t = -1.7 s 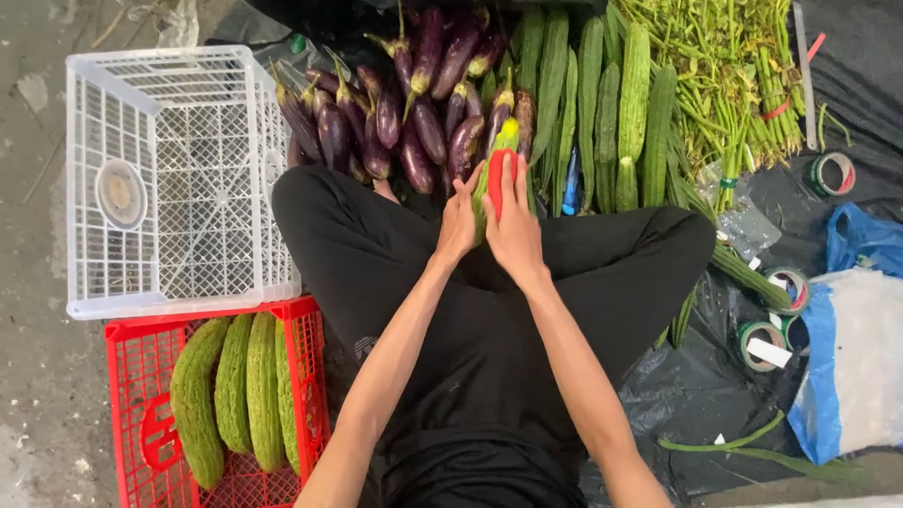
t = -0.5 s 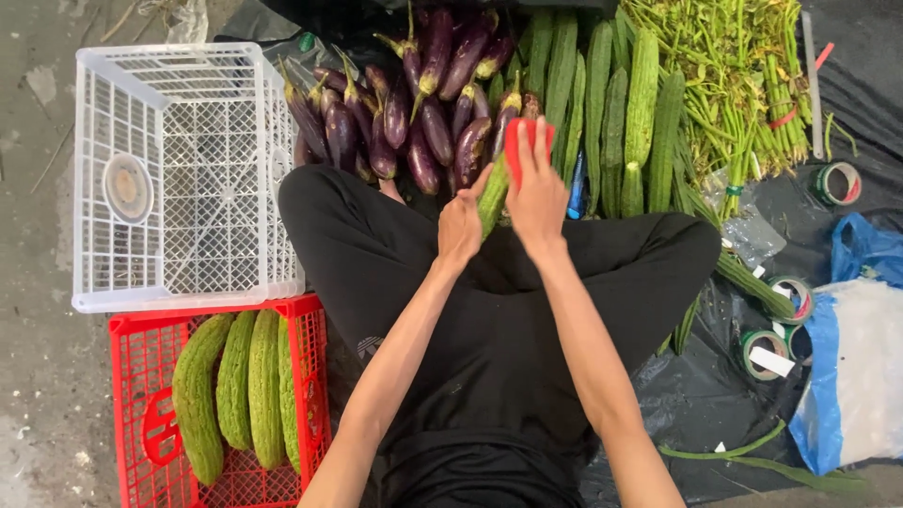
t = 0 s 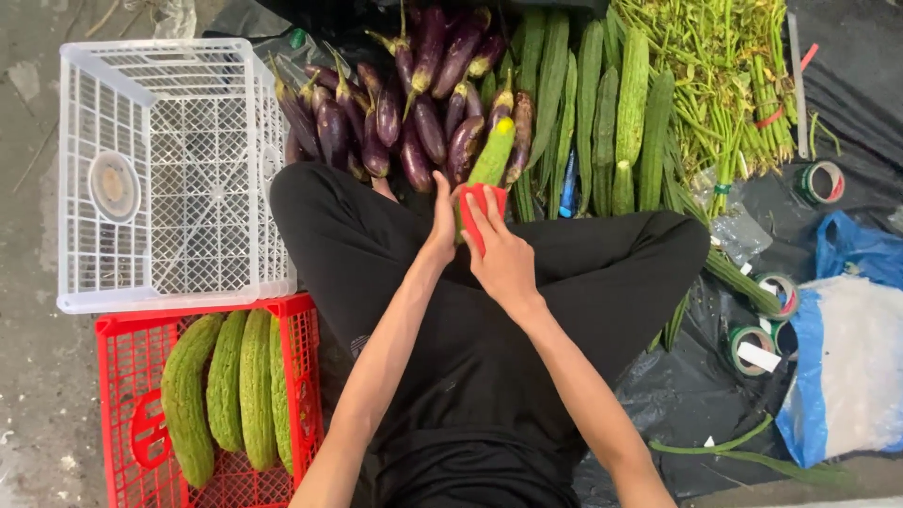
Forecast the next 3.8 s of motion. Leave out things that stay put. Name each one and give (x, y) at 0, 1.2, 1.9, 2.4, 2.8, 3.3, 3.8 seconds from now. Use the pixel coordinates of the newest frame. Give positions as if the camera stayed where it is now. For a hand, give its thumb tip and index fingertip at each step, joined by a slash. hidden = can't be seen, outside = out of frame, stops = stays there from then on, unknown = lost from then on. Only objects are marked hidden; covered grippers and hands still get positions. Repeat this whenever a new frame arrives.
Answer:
red cloth: (477, 213) (526, 158) (525, 184) (497, 187) stops
left hand: (430, 172)/(467, 182) (466, 181)/(479, 183) (480, 182)/(488, 180) (461, 175)/(475, 188) stops
right hand: (464, 234)/(466, 197) (513, 176)/(519, 139) (506, 202)/(519, 161) (491, 213)/(482, 185) (503, 210)/(488, 177) stops

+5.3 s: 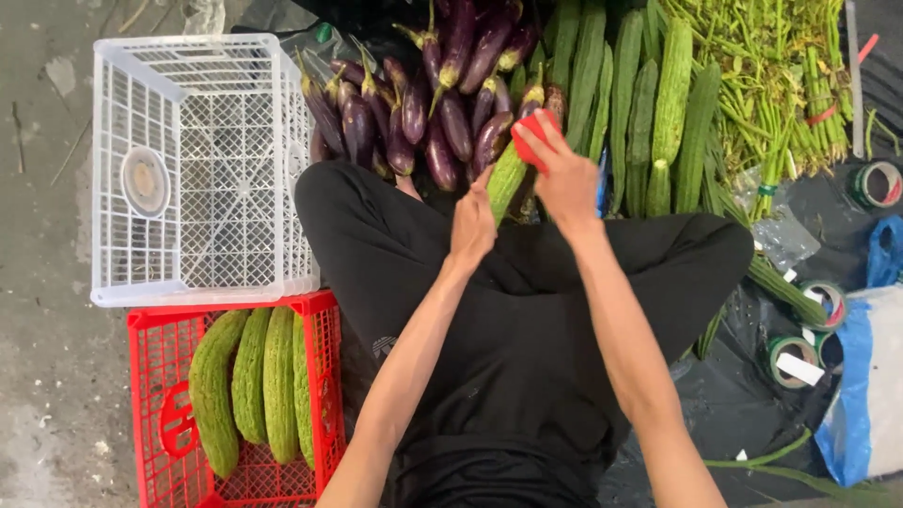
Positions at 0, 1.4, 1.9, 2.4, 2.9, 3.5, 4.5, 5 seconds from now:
green bitter gourd with yellow tip: (508, 175) (510, 176) (520, 169) (514, 207) (503, 199) (506, 189) (509, 175) (501, 171)
red cloth: (532, 138) (538, 159) (563, 151) (526, 193) (520, 184) (532, 171) (534, 185) (521, 190)
left hand: (472, 184)/(497, 169) (479, 189)/(498, 160) (502, 199)/(503, 164) (510, 242)/(495, 212) (499, 229)/(495, 198) stops
right hand: (547, 164)/(514, 130) (531, 193)/(528, 136) (558, 180)/(580, 120) (523, 233)/(508, 181) (526, 209)/(491, 179) (541, 200)/(521, 162) (534, 211)/(535, 162) (525, 211)/(506, 176)

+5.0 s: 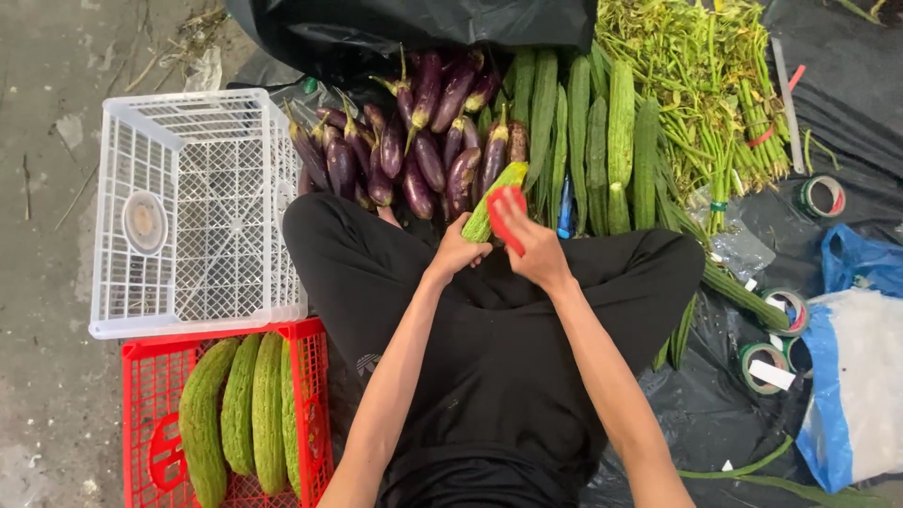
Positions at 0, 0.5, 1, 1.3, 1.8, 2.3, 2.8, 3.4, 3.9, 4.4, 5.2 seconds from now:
green bitter gourd with yellow tip: (488, 202) (489, 200) (482, 183) (464, 194) (510, 219) (514, 251) (499, 217) (518, 245) (510, 230) (502, 248) (491, 225)
red cloth: (505, 216) (503, 217) (528, 207) (490, 263) (544, 238) (520, 223) (517, 234) (526, 265) (532, 242) (535, 203) (519, 161)
left hand: (485, 249)/(485, 224) (484, 249)/(484, 224) (500, 227)/(491, 214) (501, 219)/(473, 185) (426, 224)/(462, 173) (508, 279)/(514, 271) (507, 261)/(500, 241) (504, 295)/(497, 290) (511, 275)/(506, 262) (488, 224)/(513, 226) (475, 215)/(489, 237)
right hand: (511, 235)/(490, 203) (509, 233)/(488, 206) (521, 220)/(525, 188) (491, 268)/(487, 212) (567, 214)/(539, 186) (547, 205)/(528, 202) (511, 235)/(515, 213) (511, 260)/(524, 214) (519, 217)/(531, 192) (519, 197)/(552, 166) (522, 162)/(527, 122)

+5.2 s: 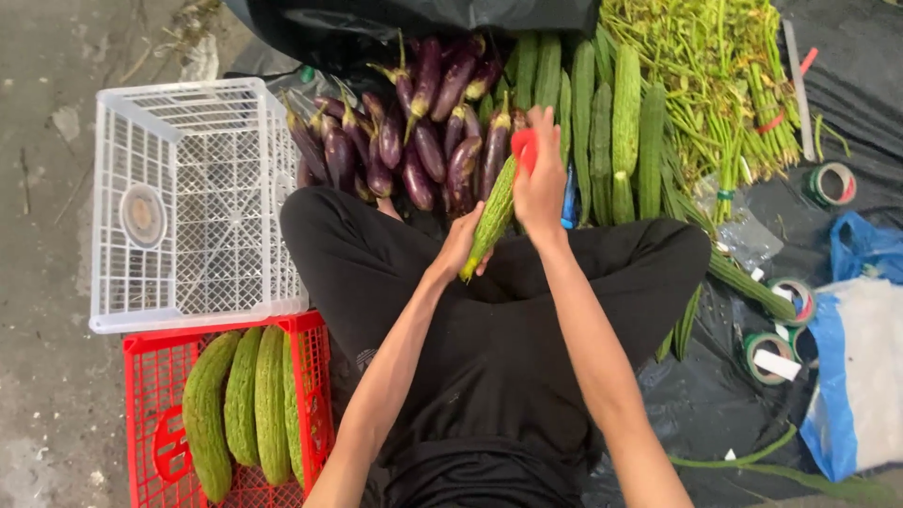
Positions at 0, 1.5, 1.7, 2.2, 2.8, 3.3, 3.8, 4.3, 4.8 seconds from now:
green bitter gourd with yellow tip: (497, 214) (516, 261) (511, 261) (502, 242) (478, 228) (488, 230) (502, 252) (510, 259) (530, 240)
red cloth: (525, 148) (552, 222) (555, 223) (539, 193) (542, 199) (507, 224) (542, 228) (544, 231) (572, 238)
left hand: (480, 204)/(494, 227) (513, 255)/(516, 255) (517, 253)/(513, 252) (508, 227)/(512, 221) (459, 201)/(485, 220) (488, 212)/(497, 214) (508, 231)/(515, 229) (515, 228)/(517, 236) (505, 230)/(510, 228)
right hand: (528, 149)/(533, 107) (537, 188)/(542, 220) (548, 184)/(535, 198) (534, 188)/(545, 175) (541, 211)/(566, 185) (483, 229)/(519, 179) (531, 209)/(542, 183) (541, 197)/(540, 201) (608, 189)/(587, 203)

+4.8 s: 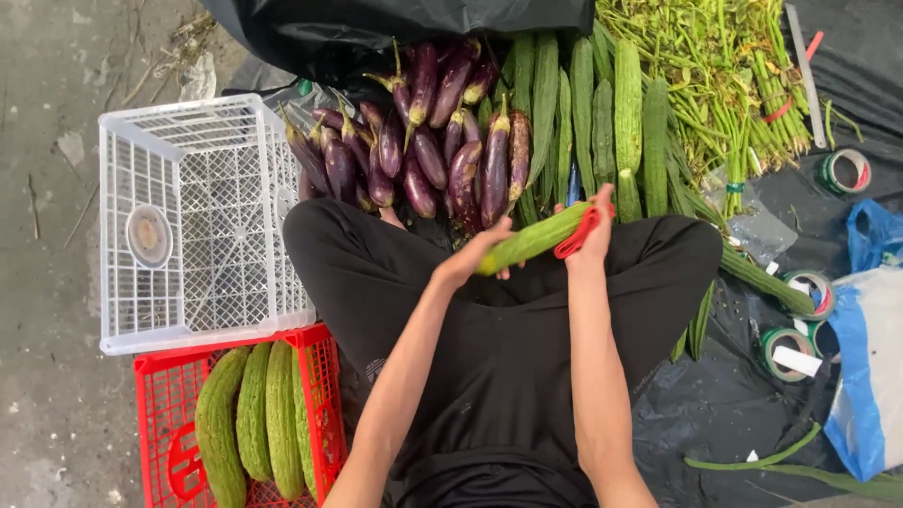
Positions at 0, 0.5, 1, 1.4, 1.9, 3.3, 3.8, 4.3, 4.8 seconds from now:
green bitter gourd with yellow tip: (536, 238) (532, 232) (533, 236) (531, 236) (514, 260) (537, 258) (512, 232) (495, 243) (505, 251)
red cloth: (578, 234) (570, 225) (568, 224) (561, 225) (556, 241) (565, 250) (534, 231) (520, 239) (544, 241)
left hand: (509, 230)/(515, 227) (511, 232)/(527, 253) (509, 243)/(525, 270) (505, 281)/(526, 269) (517, 231)/(528, 270) (545, 256)/(554, 220) (508, 211)/(518, 182) (504, 227)/(513, 194) (512, 252)/(528, 214)
right hand: (615, 183)/(593, 198) (591, 181)/(576, 185) (579, 181)/(564, 185) (567, 186)/(554, 187) (555, 194)/(553, 206) (594, 204)/(591, 187) (542, 208)/(549, 190) (500, 235)/(508, 200) (553, 201)/(543, 198)

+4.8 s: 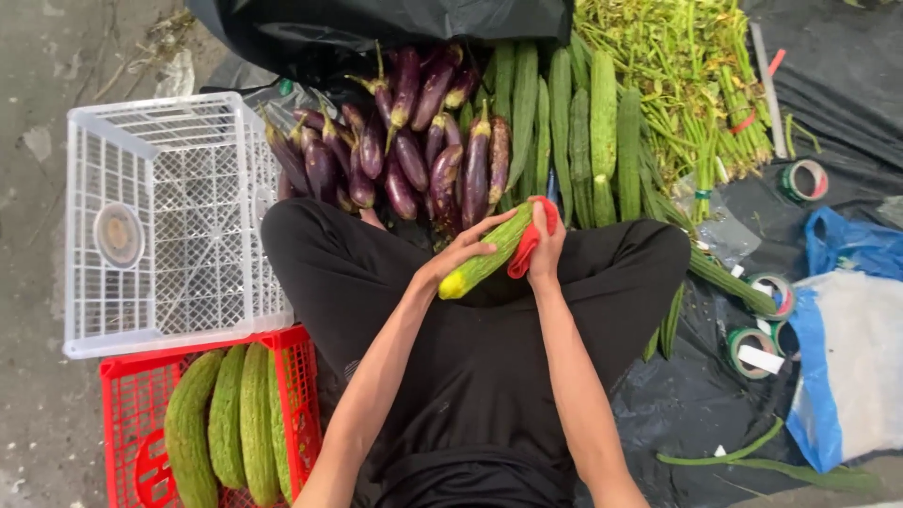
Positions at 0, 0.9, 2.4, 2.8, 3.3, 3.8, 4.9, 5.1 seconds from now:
green bitter gourd with yellow tip: (491, 251) (476, 244) (483, 251) (481, 255) (478, 250) (462, 241) stops
red cloth: (529, 243) (506, 228) (526, 229) (522, 228) (512, 226) (497, 230) (477, 175) (474, 186)
left hand: (498, 252)/(514, 215) (457, 205)/(494, 228) (482, 213)/(502, 247) (480, 216)/(499, 249) (487, 213)/(502, 229) (456, 201)/(481, 226) (448, 197)/(470, 228) (451, 197)/(469, 227)
right hand: (538, 203)/(529, 200) (502, 209)/(508, 200) (534, 204)/(536, 195) (504, 218)/(519, 189) (492, 224)/(527, 180) (486, 227)/(498, 202) (467, 172)/(479, 144) (464, 187)/(469, 172)

